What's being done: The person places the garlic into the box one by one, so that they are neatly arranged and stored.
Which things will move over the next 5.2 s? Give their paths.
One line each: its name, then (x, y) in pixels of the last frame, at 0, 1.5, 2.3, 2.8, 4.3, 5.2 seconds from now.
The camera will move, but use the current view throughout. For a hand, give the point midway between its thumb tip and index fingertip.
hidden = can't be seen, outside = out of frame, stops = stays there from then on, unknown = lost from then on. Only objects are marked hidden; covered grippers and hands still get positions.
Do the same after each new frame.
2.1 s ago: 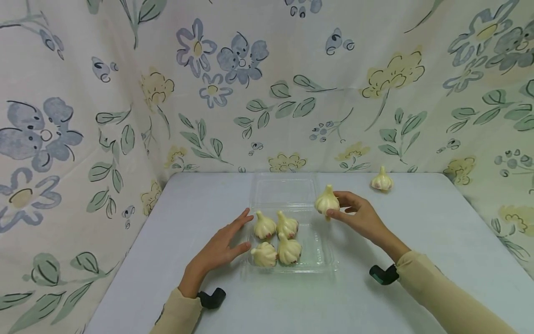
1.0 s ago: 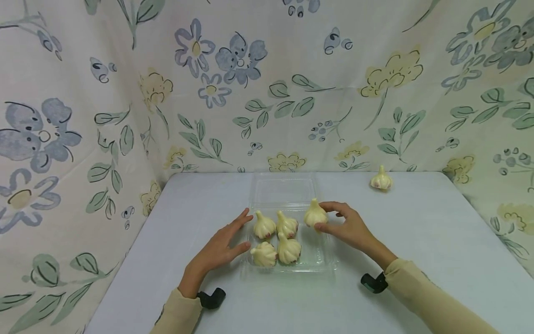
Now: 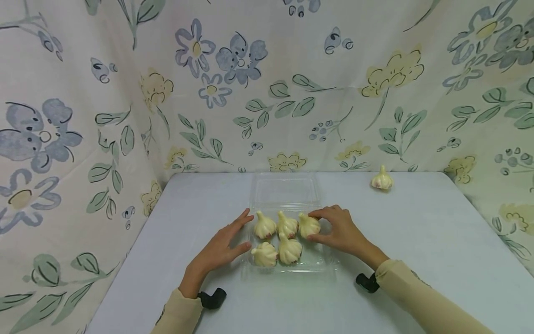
right hand: (308, 230) (308, 231) (312, 227) (314, 226) (356, 200) (382, 193)

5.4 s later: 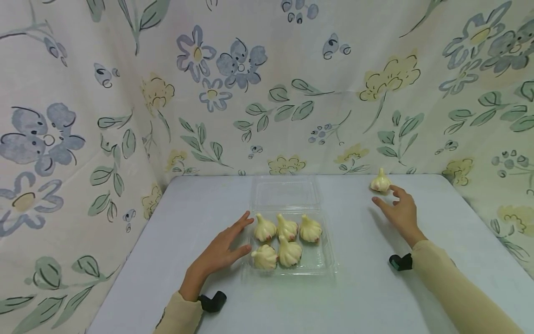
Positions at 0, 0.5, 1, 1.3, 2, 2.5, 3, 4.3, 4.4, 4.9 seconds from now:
white garlic bulb: (380, 183) (380, 183) (381, 182) (381, 182) (380, 182) (380, 183) (382, 183) (381, 186) (380, 186) (372, 191)
right hand: (384, 193) (387, 188) (384, 182) (385, 180) (382, 181) (383, 183) (384, 182) (382, 184) (382, 185) (375, 190)

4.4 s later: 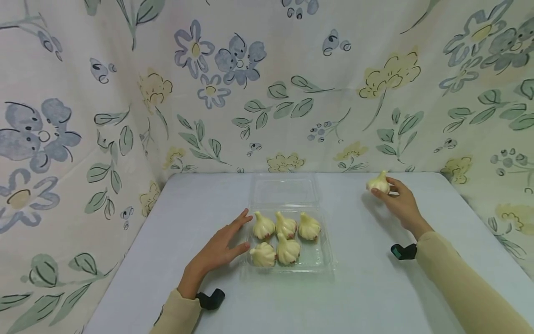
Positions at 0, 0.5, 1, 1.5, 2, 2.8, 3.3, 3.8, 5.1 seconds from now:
white garlic bulb: (379, 185) (371, 190) (359, 197) (345, 205) (341, 208) (326, 218) (321, 224) (314, 235) (309, 248)
right hand: (381, 183) (374, 188) (360, 197) (347, 205) (341, 208) (327, 219) (322, 226) (315, 237) (309, 250)

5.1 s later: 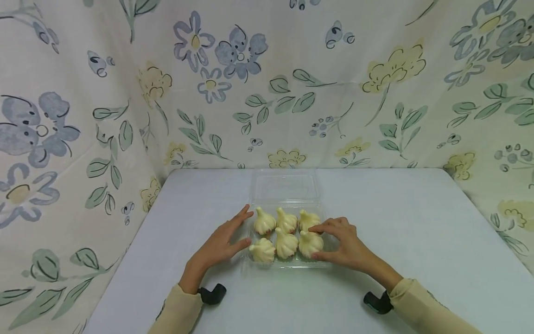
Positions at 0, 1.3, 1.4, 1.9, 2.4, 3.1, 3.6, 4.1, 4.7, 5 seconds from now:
right hand: (310, 247) (310, 249) (310, 250) (314, 236) (327, 198) (318, 190) (317, 187) (318, 185) stops

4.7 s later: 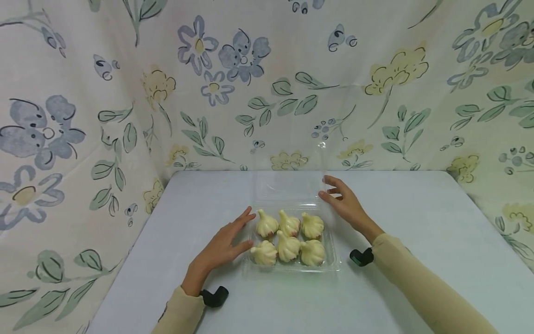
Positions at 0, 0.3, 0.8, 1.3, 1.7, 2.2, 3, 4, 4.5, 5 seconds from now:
clear plastic clamshell box: (290, 222) (291, 221) (291, 221) (291, 224) (292, 227) (292, 233) stops
left hand: (253, 230) (253, 229) (253, 229) (254, 229) (253, 228) (250, 227) (245, 227) (250, 239) (253, 245) (248, 258)
right hand: (322, 185) (323, 186) (323, 188) (327, 194) (330, 203) (334, 215) (335, 226) (337, 244) (336, 249) (340, 264)

